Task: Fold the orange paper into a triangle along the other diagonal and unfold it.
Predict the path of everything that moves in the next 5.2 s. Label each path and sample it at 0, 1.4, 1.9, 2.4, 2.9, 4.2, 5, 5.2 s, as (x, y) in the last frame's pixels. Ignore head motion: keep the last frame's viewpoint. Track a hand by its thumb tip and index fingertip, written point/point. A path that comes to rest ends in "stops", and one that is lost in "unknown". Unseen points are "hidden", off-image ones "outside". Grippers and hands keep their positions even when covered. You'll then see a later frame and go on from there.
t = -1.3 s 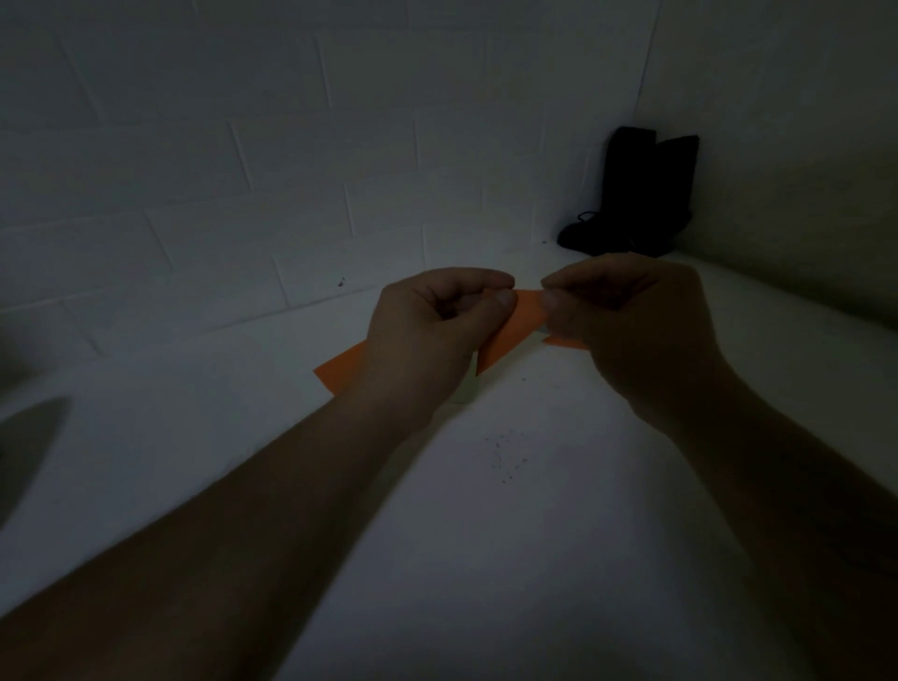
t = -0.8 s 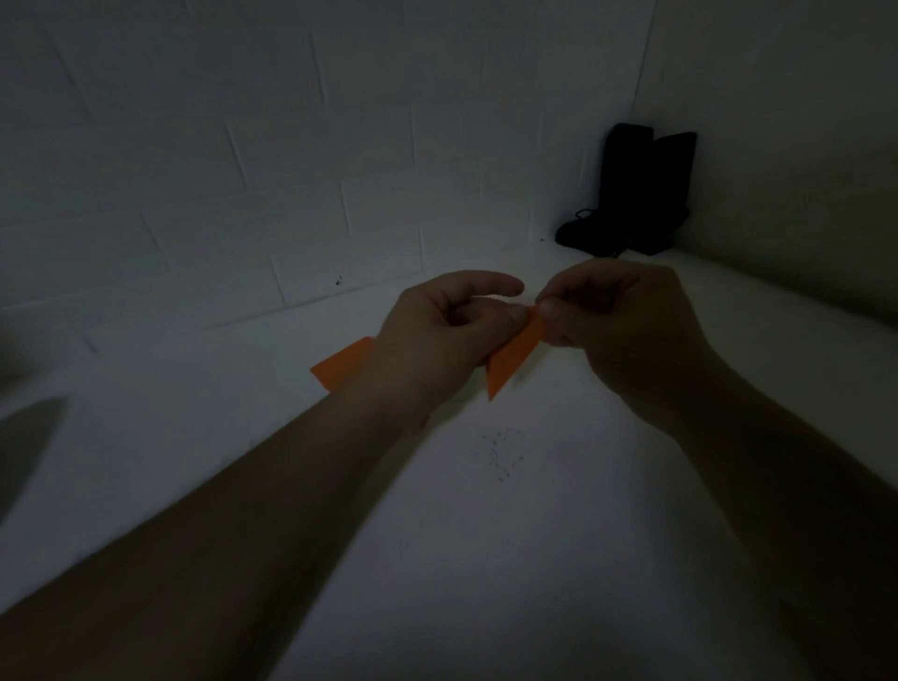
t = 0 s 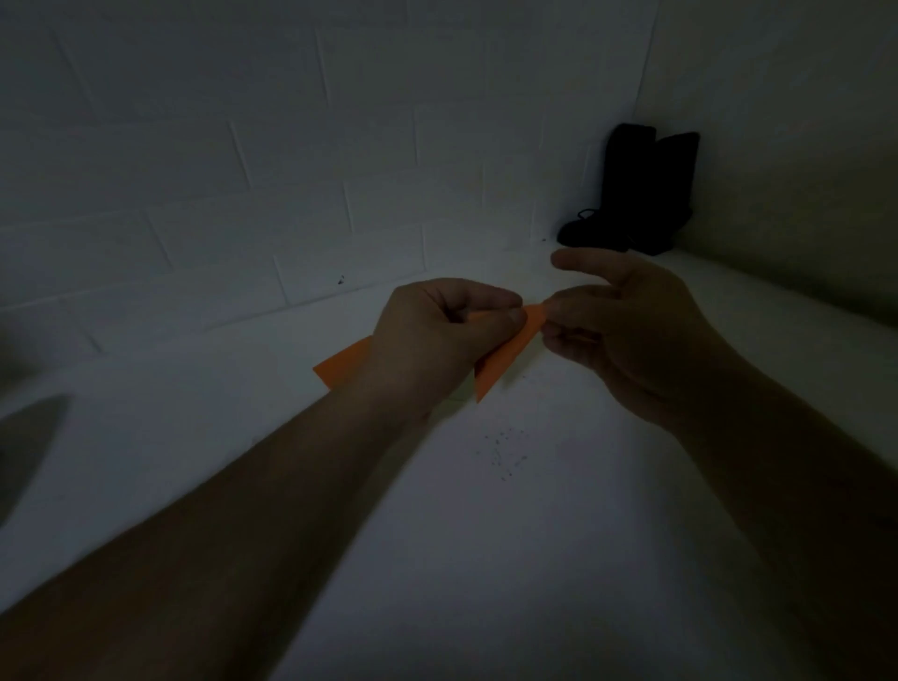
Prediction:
orange paper folded into a small triangle: (501, 348) (510, 345) (517, 330) (513, 374) (514, 342) (511, 341) (500, 337) (499, 332)
left hand: (515, 314)/(514, 304) (514, 325)/(516, 287) (496, 311)/(501, 298) (528, 331)/(526, 320) (504, 317)/(512, 311) (497, 301)/(512, 324) (487, 299)/(503, 319) (487, 296)/(502, 315)
right hand: (546, 309)/(548, 257) (544, 307)/(551, 293) (550, 303)/(557, 289) (537, 339)/(533, 307) (533, 316)/(536, 266) (523, 333)/(540, 250) (511, 339)/(527, 264) (510, 345)/(524, 269)

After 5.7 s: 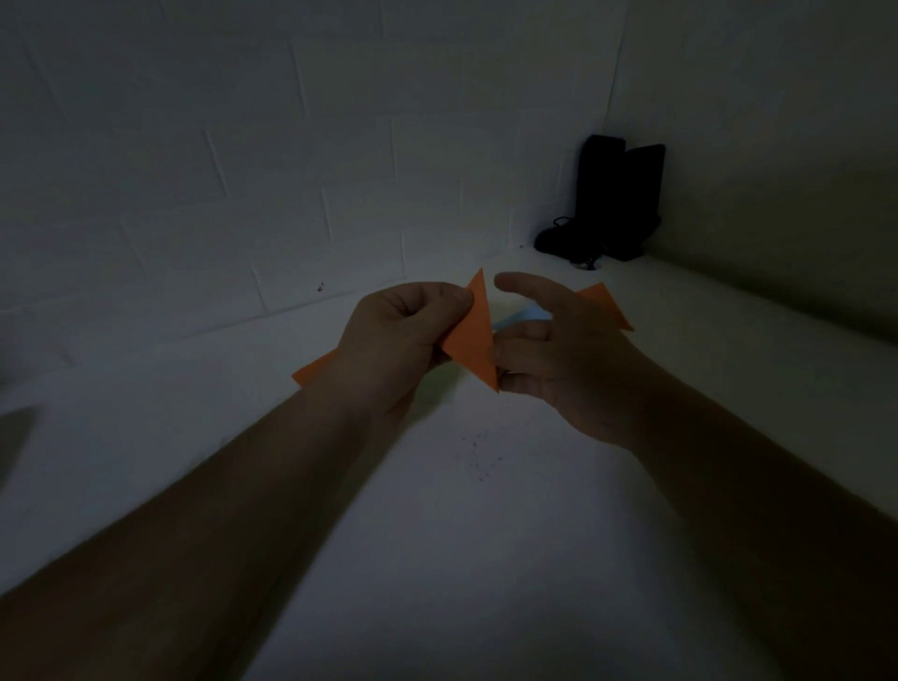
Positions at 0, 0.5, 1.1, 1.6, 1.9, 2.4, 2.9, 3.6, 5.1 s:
orange paper folded into a small triangle: (471, 334) (471, 332) (462, 324) (464, 325) (464, 324) (458, 318) (469, 332) (491, 357) (486, 361)
left hand: (457, 299)/(471, 316) (453, 298)/(469, 310) (441, 291)/(460, 304) (444, 293)/(461, 306) (442, 292)/(456, 304) (436, 288)/(452, 301) (453, 296)/(465, 313) (481, 316)/(490, 328) (478, 317)/(491, 334)
right hand: (489, 357)/(496, 287) (492, 357)/(494, 295) (492, 362)/(490, 300) (488, 368)/(492, 297) (487, 365)/(489, 296) (482, 371)/(490, 298) (470, 369)/(489, 295) (505, 345)/(511, 269) (496, 331)/(521, 258)

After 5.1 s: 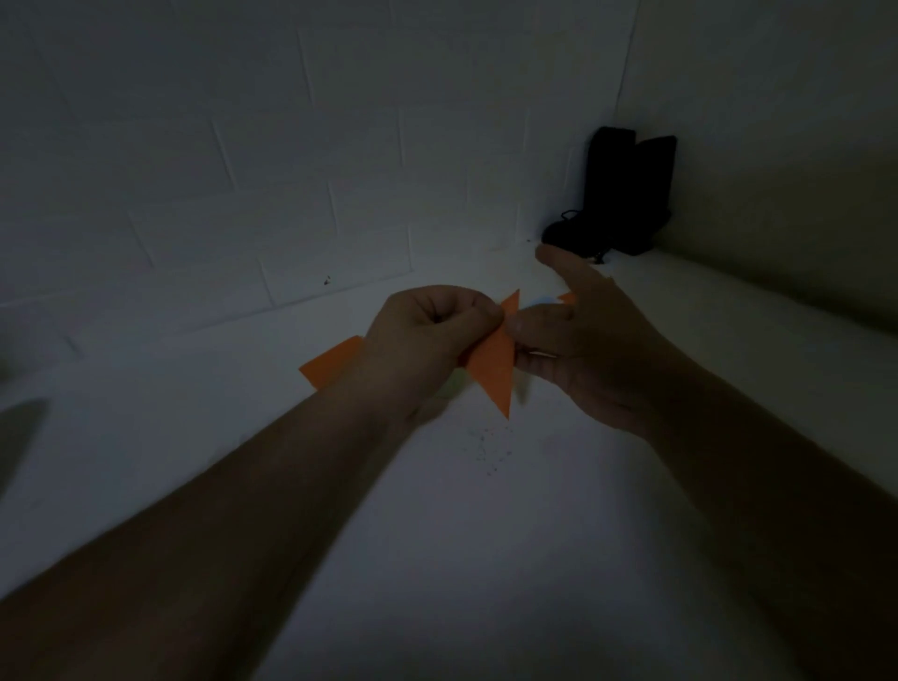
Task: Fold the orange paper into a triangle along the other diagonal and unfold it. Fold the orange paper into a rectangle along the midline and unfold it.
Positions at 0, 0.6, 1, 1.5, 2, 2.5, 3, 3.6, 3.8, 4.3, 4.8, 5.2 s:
orange paper folded into a small triangle: (494, 355) (486, 339) (484, 332) (476, 320) (494, 297) (487, 293) (501, 300) (508, 319) (507, 320) (495, 315) (517, 304) (502, 322)
orange rectangular paper sheet: (331, 364) (331, 364) (331, 364) (331, 364) (331, 364) (331, 364) (331, 364) (331, 364) (331, 364) (331, 364) (331, 364) (355, 381)
left hand: (486, 310)/(499, 328) (475, 298)/(488, 313) (471, 294)/(483, 311) (460, 289)/(474, 303) (466, 279)/(463, 269) (456, 305)/(469, 292) (455, 283)/(464, 289) (459, 336)/(466, 305) (456, 336)/(458, 290) (444, 331)/(447, 282) (417, 312)/(430, 270) (376, 349)/(348, 331)
right hand: (505, 325)/(530, 251) (495, 338)/(519, 262) (492, 346)/(508, 269) (488, 356)/(501, 276) (506, 347)/(521, 269) (514, 312)/(490, 352) (534, 313)/(536, 314) (540, 330)/(542, 322) (538, 335)/(537, 327) (531, 334)/(532, 335) (556, 329)/(556, 328) (533, 328)/(541, 326)

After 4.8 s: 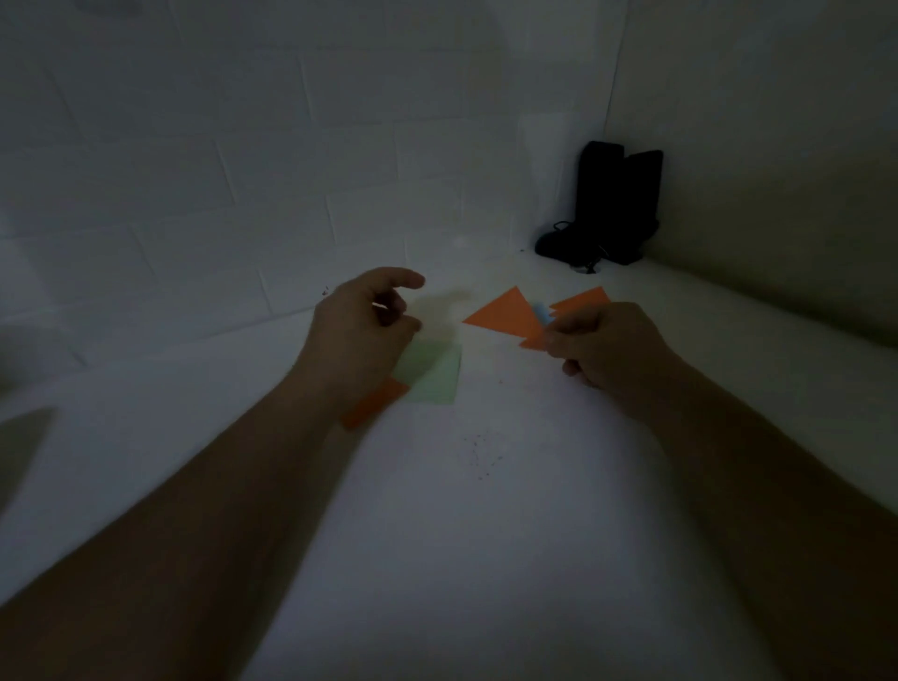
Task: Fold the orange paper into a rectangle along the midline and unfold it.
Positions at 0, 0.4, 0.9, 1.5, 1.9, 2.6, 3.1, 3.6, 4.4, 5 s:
orange paper folded into a small triangle: (508, 315) (494, 332) stops
orange rectangular paper sheet: (372, 404) (355, 390) (364, 376) (477, 329) (480, 318) (473, 329) (476, 319) (481, 321) (484, 313) (468, 308)
left hand: (412, 323)/(423, 283) (372, 359)/(345, 341) (367, 384)/(366, 330) (458, 330)/(460, 319) (441, 294)/(449, 314) (448, 318)/(425, 293) (434, 306)/(450, 292) (452, 306)/(453, 321) (457, 312)/(462, 278) (466, 338)/(473, 311)
right hand: (545, 339)/(545, 337) (524, 338)/(532, 336) (530, 315)/(536, 313) (481, 346)/(494, 285) (491, 333)/(493, 295) (488, 343)/(485, 307) (499, 369)/(467, 340) (507, 333)/(507, 331) (510, 337)/(514, 318) (503, 346)/(507, 327)

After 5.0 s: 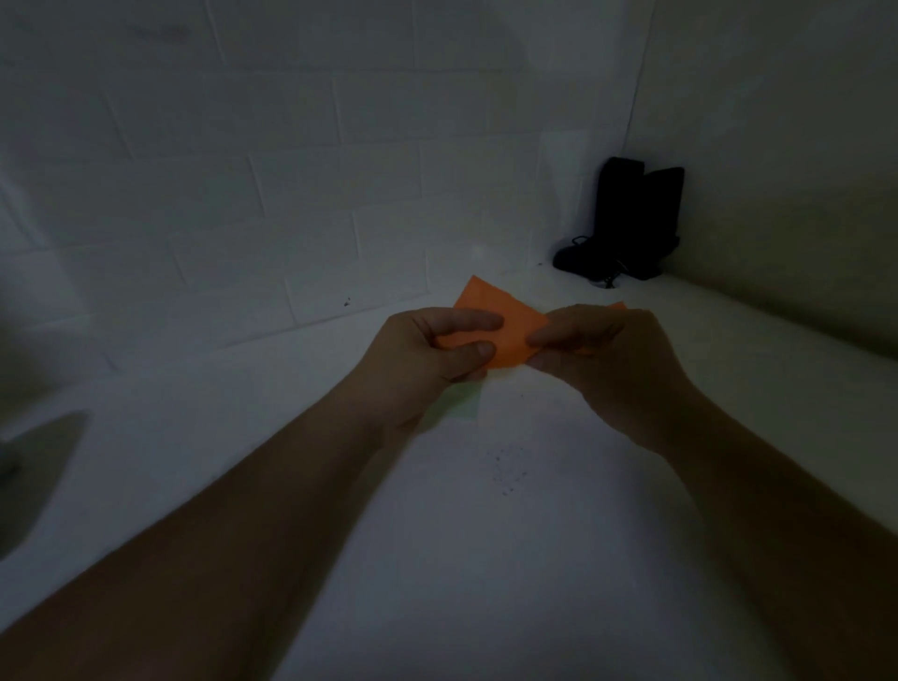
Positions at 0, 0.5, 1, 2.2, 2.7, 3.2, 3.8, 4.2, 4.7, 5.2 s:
orange rectangular paper sheet: (495, 323) (506, 315) (510, 286) (505, 295) (492, 366) (500, 379) (490, 375) (492, 378) (493, 376) (491, 370)
left hand: (491, 352)/(499, 325) (519, 340)/(505, 318) (495, 329)/(492, 319) (504, 327)/(499, 323) (511, 342)/(502, 301) (507, 349)/(512, 335) (492, 347)/(500, 334) (492, 354)/(499, 338) (491, 350)/(498, 333) (487, 345)/(493, 328)
right hand: (529, 360)/(534, 342) (554, 317)/(552, 326) (565, 306)/(559, 304) (563, 308)/(560, 310) (532, 347)/(538, 345) (534, 344)/(539, 332) (540, 361)/(544, 347) (546, 352)/(549, 344) (554, 334)/(551, 315) (563, 316)/(557, 299)

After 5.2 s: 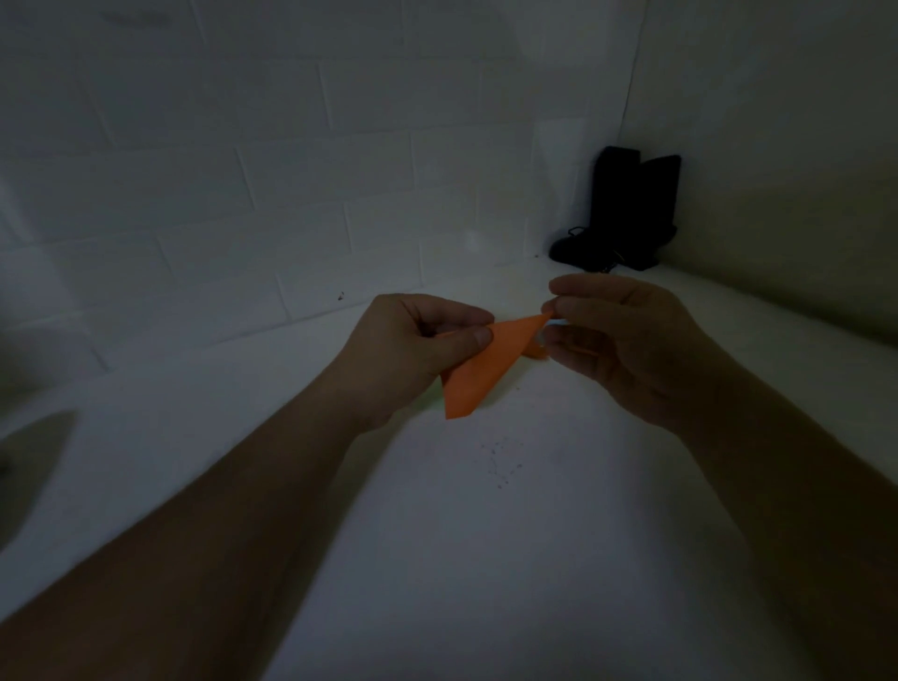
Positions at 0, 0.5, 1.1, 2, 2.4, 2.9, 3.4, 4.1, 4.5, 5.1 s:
orange rectangular paper sheet: (485, 362) (490, 365) (497, 360) (497, 344) (493, 338) (500, 357) (503, 360) (497, 356) (493, 353) (488, 346)
left hand: (481, 337)/(486, 320) (484, 336)/(490, 321) (489, 332)/(493, 318) (481, 316)/(480, 303) (475, 311)/(475, 303) (491, 331)/(491, 315) (497, 336)/(500, 320) (486, 326)/(490, 314) (484, 322)/(484, 309) (478, 314)/(475, 302)
right hand: (557, 307)/(551, 289) (536, 317)/(545, 275) (509, 347)/(528, 277) (498, 364)/(509, 295) (496, 366)/(512, 291) (526, 326)/(540, 268) (552, 319)/(562, 255) (526, 322)/(546, 267) (508, 343)/(541, 270) (501, 357)/(540, 273)

